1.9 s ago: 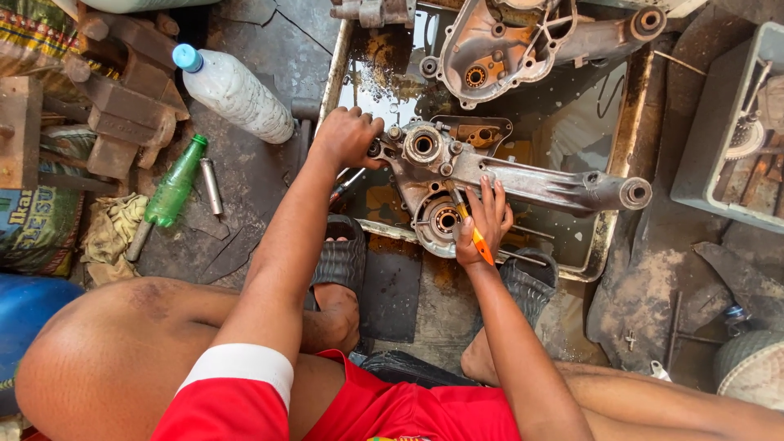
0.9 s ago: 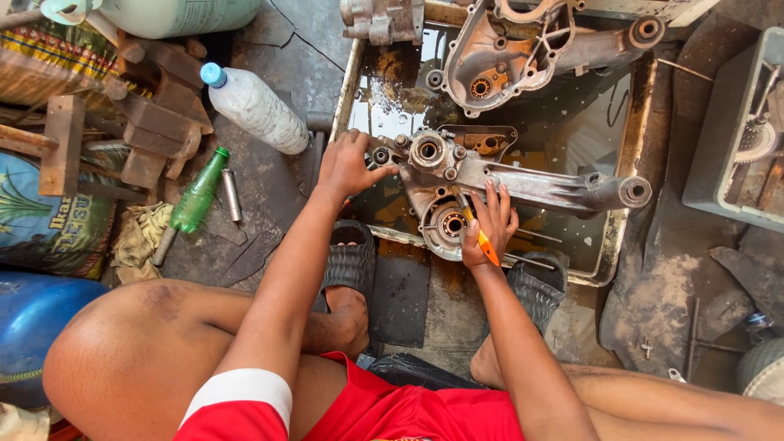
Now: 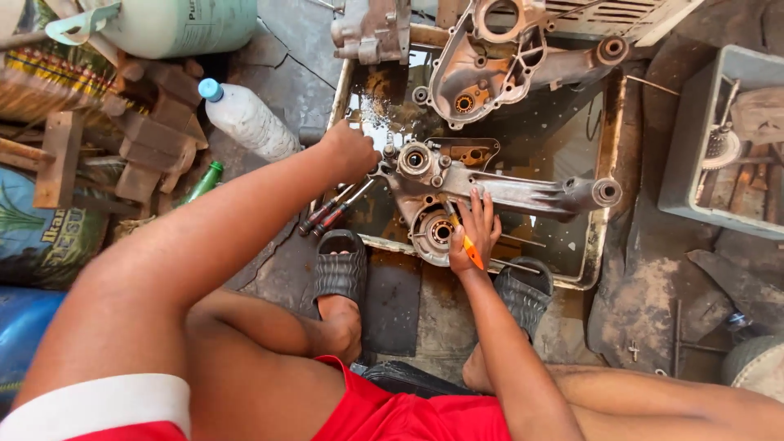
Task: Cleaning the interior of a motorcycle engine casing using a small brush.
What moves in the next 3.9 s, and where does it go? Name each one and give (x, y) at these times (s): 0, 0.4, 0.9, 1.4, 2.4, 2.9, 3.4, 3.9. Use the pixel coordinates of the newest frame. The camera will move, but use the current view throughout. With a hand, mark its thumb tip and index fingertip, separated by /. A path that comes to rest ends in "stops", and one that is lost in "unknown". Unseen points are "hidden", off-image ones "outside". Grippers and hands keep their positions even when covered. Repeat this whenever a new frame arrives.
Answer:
left hand: (360, 166)/(366, 163) (351, 169)/(375, 167) (353, 159)/(384, 152) (351, 156)/(378, 146) (366, 169)/(377, 163) (373, 177)/(373, 173) (373, 179)/(383, 171) (381, 184)/(377, 159)

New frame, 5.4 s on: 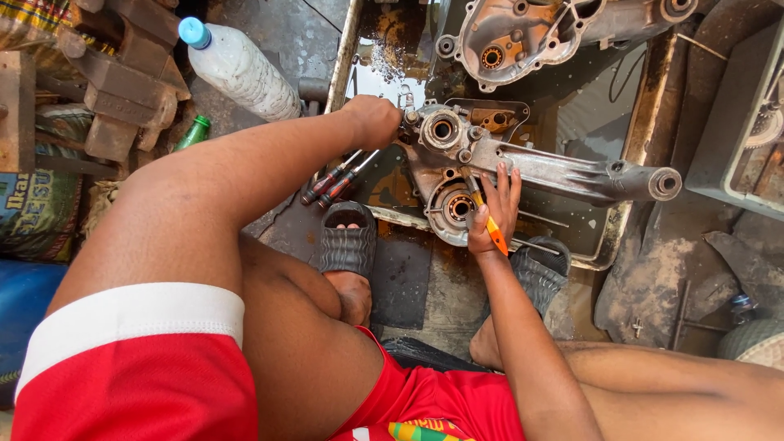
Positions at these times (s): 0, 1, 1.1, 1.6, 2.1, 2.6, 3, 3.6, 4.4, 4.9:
small brush with orange and yellow handle: (485, 214) (485, 213) (484, 214) (485, 215) (494, 184) (480, 189) (439, 199) (427, 206) (432, 178) (462, 173)
left hand: (393, 136)/(382, 129) (394, 143)/(379, 138) (394, 144)/(381, 139) (375, 141)/(384, 118) (369, 154)/(383, 130) (373, 114)/(374, 114) (410, 118)/(450, 102) (415, 154)/(463, 126) (417, 153)/(456, 124) (462, 148)/(457, 117)
right hand: (485, 205)/(481, 174) (485, 206)/(481, 175) (485, 206)/(481, 175) (485, 205)/(480, 174) (489, 179)/(482, 189) (473, 178)/(454, 196) (434, 189)/(426, 196) (426, 196)/(423, 182) (427, 176)/(423, 191) (456, 189)/(462, 183)

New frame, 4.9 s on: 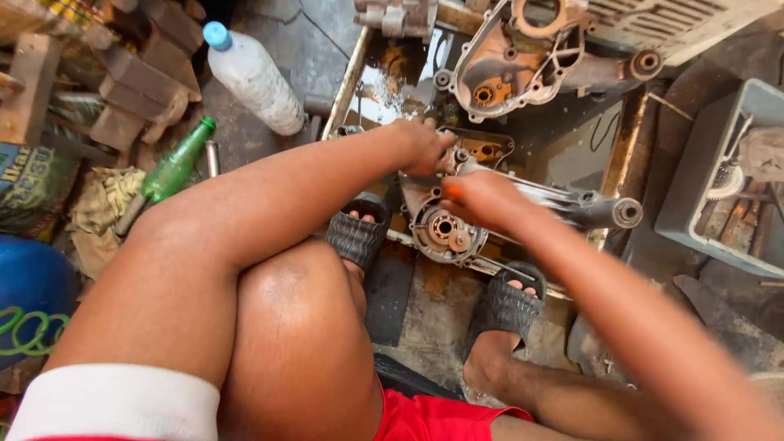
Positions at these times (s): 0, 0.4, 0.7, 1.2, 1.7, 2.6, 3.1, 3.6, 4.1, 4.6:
small brush with orange and yellow handle: (450, 191) (481, 229) (472, 230) (443, 231) (439, 228) (442, 230) (453, 229) (467, 230) (480, 227) (476, 238)
left hand: (451, 170)/(449, 143) (442, 178)/(459, 144) (446, 173)/(466, 139) (445, 173)/(458, 138) stops
right hand: (443, 205)/(449, 201) (476, 229)/(464, 226) (463, 232)/(461, 233) (441, 235)/(432, 237) (431, 234)/(426, 232) (433, 238)/(438, 246) (447, 232)/(443, 248) (460, 224)/(458, 232) (475, 225)/(469, 225) (474, 232)/(466, 237)

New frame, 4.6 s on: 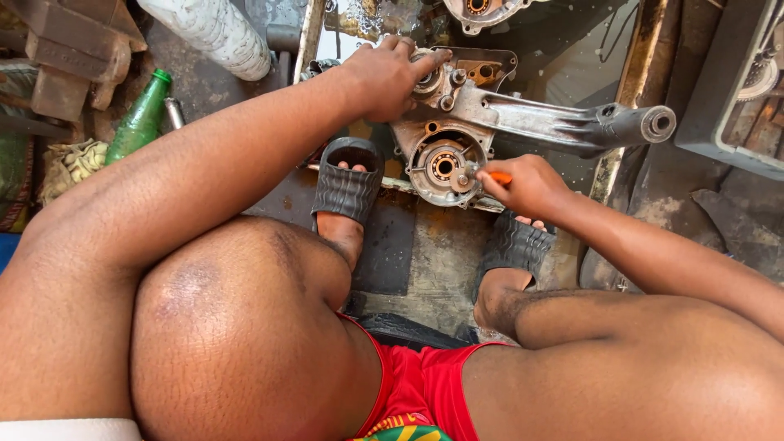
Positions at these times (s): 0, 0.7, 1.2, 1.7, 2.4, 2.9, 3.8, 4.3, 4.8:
small brush with orange and yellow handle: (485, 175) (483, 162) (483, 149) (475, 142) (481, 162) (472, 171) (514, 145) (518, 149) (519, 156)
left hand: (412, 107)/(448, 47) (402, 106)/(450, 50) (426, 109)/(451, 55) (446, 92)/(447, 55) (444, 92)/(443, 58) (439, 94)/(448, 50) (440, 200)/(449, 169) (452, 200)/(455, 157) (453, 196)/(455, 155)
right hand: (483, 169)/(474, 176) (476, 164)/(476, 174) (483, 142)/(477, 158) (463, 147)/(469, 163) (478, 153)/(471, 172) (470, 166)/(459, 179) (505, 144)/(499, 152) (521, 140)/(505, 145) (516, 146)/(503, 154)

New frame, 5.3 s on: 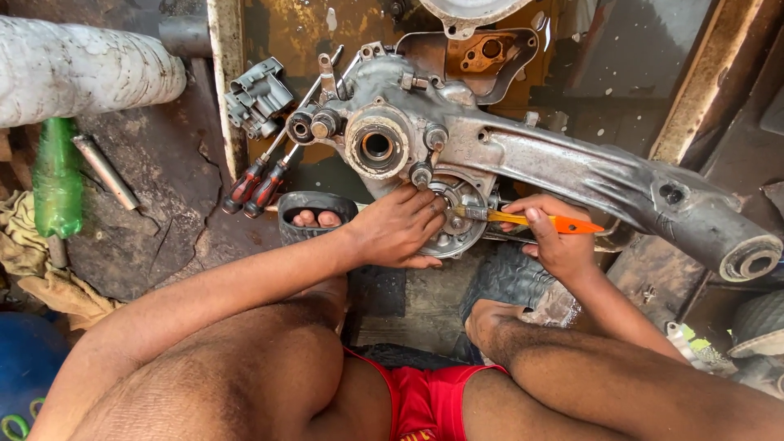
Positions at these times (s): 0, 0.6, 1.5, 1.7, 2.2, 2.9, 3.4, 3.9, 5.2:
small brush with orange and yellow handle: (524, 219) (535, 229) (508, 128) (507, 126) (508, 126) (508, 128) stops
right hand: (526, 207)/(509, 209) (533, 236)/(520, 216) (479, 148)/(499, 122) (478, 148)/(498, 121) (479, 149)/(498, 122) (480, 150)/(498, 122) (470, 151)/(495, 120) stops

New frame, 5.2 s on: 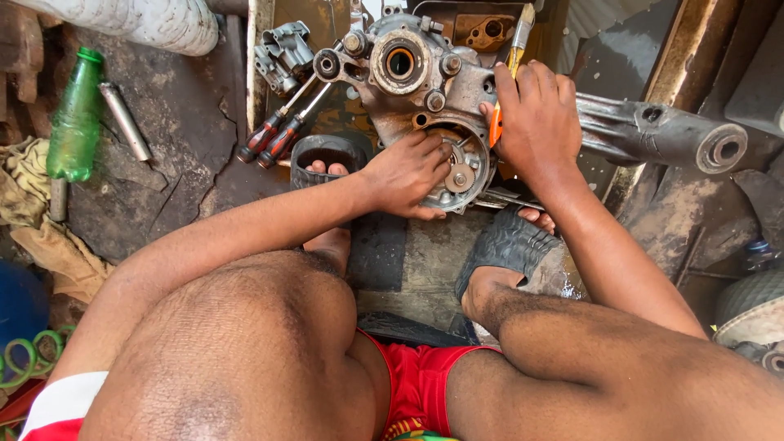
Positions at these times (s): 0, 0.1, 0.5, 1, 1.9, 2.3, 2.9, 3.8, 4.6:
small brush with orange and yellow handle: (510, 76) (510, 74) (508, 73) (509, 70) (510, 74) (508, 74) (507, 77) (507, 75) (593, 178)
left hand: (446, 217)/(444, 161) (448, 217)/(443, 164) (437, 220)/(442, 168) (433, 220)/(446, 166) (437, 219)/(443, 167) (441, 214)/(442, 169) (463, 173)/(456, 171) (467, 175)/(463, 171) (459, 177)/(463, 169)
right hand: (482, 104)/(502, 66) (482, 103)/(502, 67) (480, 102)/(501, 67) (480, 103)/(501, 66) (482, 102)/(502, 65) (481, 103)/(503, 66) (481, 99)/(503, 62) (480, 100)/(501, 65) (594, 170)/(559, 159)

